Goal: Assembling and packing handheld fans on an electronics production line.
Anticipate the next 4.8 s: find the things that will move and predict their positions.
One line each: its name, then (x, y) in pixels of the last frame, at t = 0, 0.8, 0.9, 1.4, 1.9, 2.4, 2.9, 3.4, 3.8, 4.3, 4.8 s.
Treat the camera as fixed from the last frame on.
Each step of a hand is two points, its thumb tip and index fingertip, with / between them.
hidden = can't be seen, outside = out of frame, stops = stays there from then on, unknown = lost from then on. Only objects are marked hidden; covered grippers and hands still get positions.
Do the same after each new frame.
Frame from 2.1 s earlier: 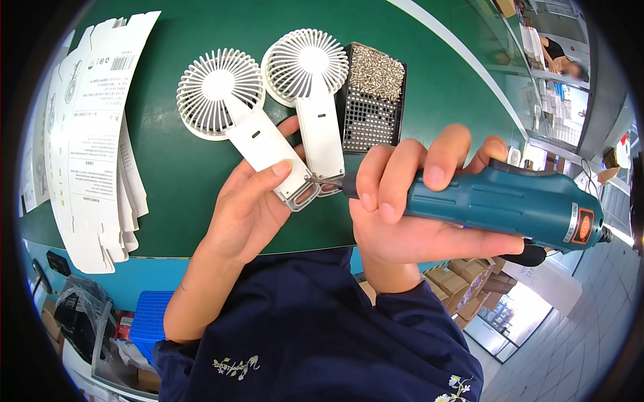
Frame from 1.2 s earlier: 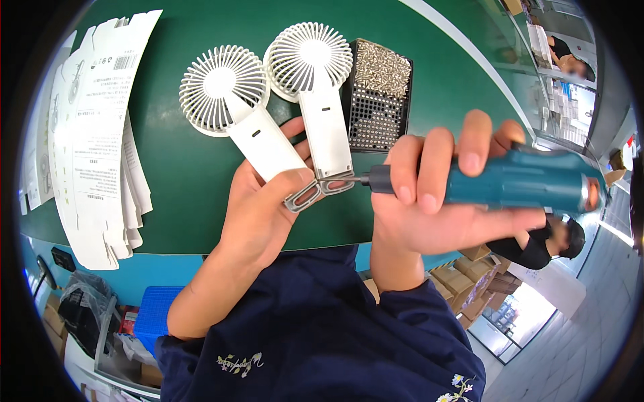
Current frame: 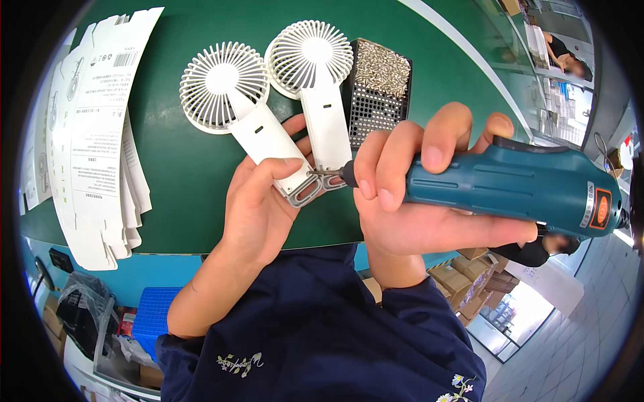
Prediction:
teal electric screwdriver: (488, 186) (483, 244) (487, 244) (524, 152) (509, 124) (507, 125) (519, 209) (506, 202) (514, 228) (518, 145) (513, 124)
right hand: (534, 243)/(513, 117) (515, 298)/(525, 150) (515, 302)/(529, 156) (537, 215)/(538, 114) (530, 180)/(496, 80) (529, 179)/(493, 78) (542, 274)/(556, 147) (513, 274)/(512, 123) (516, 291)/(522, 158) (531, 202)/(525, 106) (536, 166)/(498, 88)

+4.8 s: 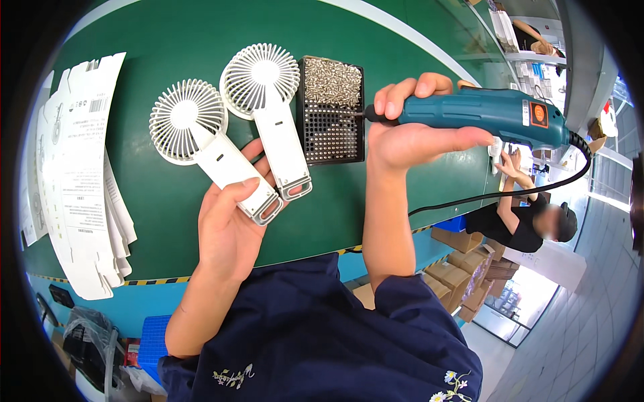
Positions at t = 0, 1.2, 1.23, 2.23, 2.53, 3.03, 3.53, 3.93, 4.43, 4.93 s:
pair of white handheld fans: (243, 129) (214, 149) (212, 151) (206, 144) (240, 130) (260, 141) (265, 158) (253, 169) (240, 159) (248, 169)
teal electric screwdriver: (468, 113) (462, 262) (452, 265) (444, 137) (409, 143) (412, 150) stops
left hand: (250, 178)/(263, 145) (245, 163)/(268, 139) (245, 163)/(268, 139) (248, 162)/(267, 141) (228, 163)/(253, 147) (208, 162)/(235, 155) (209, 170)/(232, 181) (217, 167)/(241, 152) (238, 172)/(247, 164) (209, 162)/(214, 148)
right hand: (500, 152)/(451, 79) (510, 297)/(509, 161) (497, 298)/(495, 166) (469, 131)/(437, 126) (406, 160)/(414, 145) (237, 213)/(237, 223) (248, 235)/(245, 241) (260, 244)/(261, 253) (267, 197)/(260, 203) (243, 219)/(259, 226)

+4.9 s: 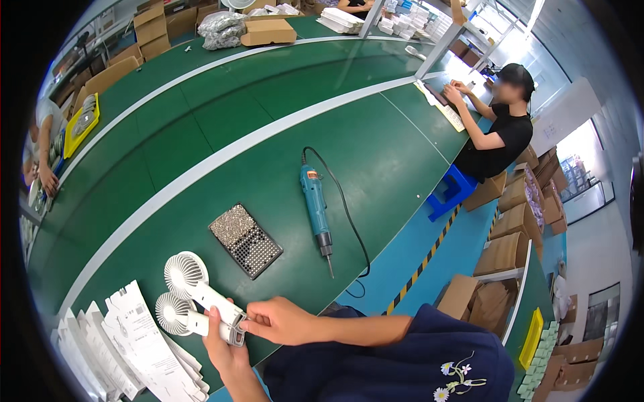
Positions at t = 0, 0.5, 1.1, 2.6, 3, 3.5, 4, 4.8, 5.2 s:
pair of white handheld fans: (197, 304) (196, 306) (278, 241) (443, 112) (414, 103) (416, 116) stops
white printed cardboard fan box: (147, 344) (147, 344) (147, 344) (147, 344) (147, 344) (150, 348) (268, 384) (254, 344) (256, 350)
left hand: (210, 308)/(213, 299) (213, 309)/(211, 297) (309, 262)/(297, 247) (232, 345)/(227, 333) (176, 343)/(127, 347) (182, 341)/(135, 335) (257, 382)/(220, 355) (286, 372)/(239, 338) (255, 360)/(244, 334)
right hand: (244, 327)/(260, 326) (258, 317)/(261, 320) (306, 298)/(312, 255) (432, 127)/(430, 122) (413, 98)/(422, 91) (179, 352)/(179, 333) (315, 385)/(303, 377) (269, 357)/(263, 277) (269, 363)/(266, 321)

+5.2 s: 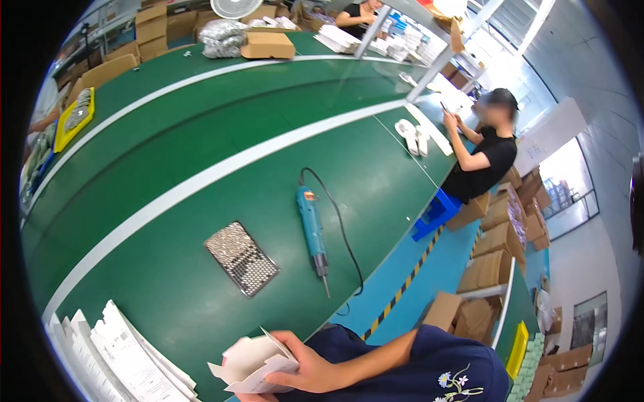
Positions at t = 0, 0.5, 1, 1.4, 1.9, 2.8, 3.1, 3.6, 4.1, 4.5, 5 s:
white printed cardboard fan box: (257, 366) (280, 364) (290, 364) (284, 365) (298, 363) (114, 348) (86, 364) stops
white printed cardboard fan box: (136, 357) (136, 357) (136, 357) (136, 357) (136, 357) (136, 357) (136, 357) (136, 357) (174, 366) (225, 389) (244, 391)
left hand: (254, 376)/(239, 350) (264, 379)/(240, 370) (273, 370)/(267, 356) (276, 381)/(276, 371) (308, 383)/(270, 359) unknown
right hand: (268, 378)/(262, 337) (285, 349)/(273, 323) (294, 352)/(268, 348) (294, 354)/(279, 344) (344, 372)/(283, 317) (217, 245)/(197, 237) (229, 312)/(218, 314) (220, 343)/(215, 343) (219, 361)/(202, 343) (282, 385)/(264, 374) (277, 388)/(255, 378)

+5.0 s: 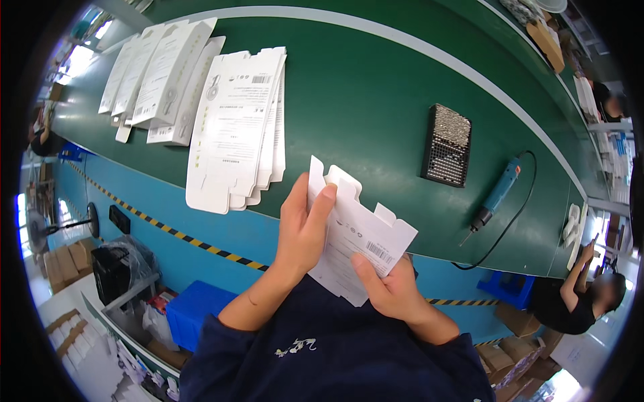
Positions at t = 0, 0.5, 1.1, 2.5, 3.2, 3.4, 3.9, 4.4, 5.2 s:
white printed cardboard fan box: (354, 236) (304, 223) (349, 197) (411, 257) (390, 254) (394, 255) (397, 255) (390, 247) (111, 50)
left hand: (331, 188)/(339, 186) (279, 183)/(333, 168) (342, 236)/(333, 178) (372, 258)/(383, 225) (362, 247)/(361, 234) (366, 248)/(382, 252) (387, 285)/(389, 248) (374, 281)/(365, 182) (103, 91)/(77, 86)
right hand: (357, 262)/(351, 235) (292, 281)/(342, 187) (325, 235)/(394, 166) (427, 286)/(420, 242) (394, 256)/(396, 223) (407, 256)/(392, 254) (406, 261)/(393, 240) (382, 276)/(392, 235) (433, 190)/(419, 183)

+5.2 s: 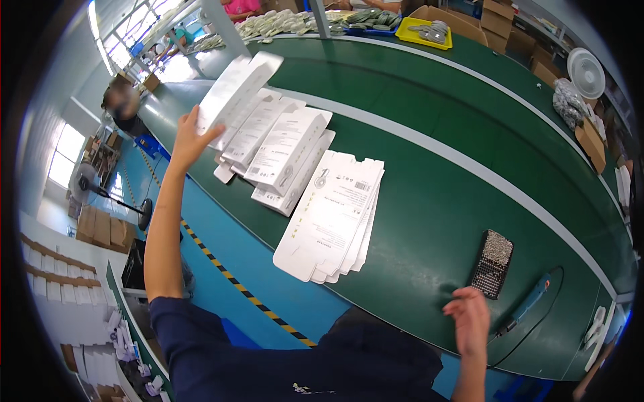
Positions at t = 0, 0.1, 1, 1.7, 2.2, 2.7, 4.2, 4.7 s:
white printed cardboard fan box: (324, 214) (324, 214) (363, 239) (392, 330) (405, 323) (405, 310) (412, 340) (410, 339)
left hand: (221, 128)/(195, 106) (222, 129)/(198, 111) (383, 287)/(379, 245) (404, 314)/(403, 276) (397, 295)/(416, 290) (406, 335)/(407, 303) (412, 325)/(422, 321) (405, 330)/(424, 322)
right hand: (471, 298)/(462, 291) (453, 307)/(447, 302) (386, 252)/(402, 238) (399, 355)/(406, 331) (398, 352)/(449, 307) (417, 331)/(447, 305) (434, 338)/(430, 320) (423, 341)/(424, 322)

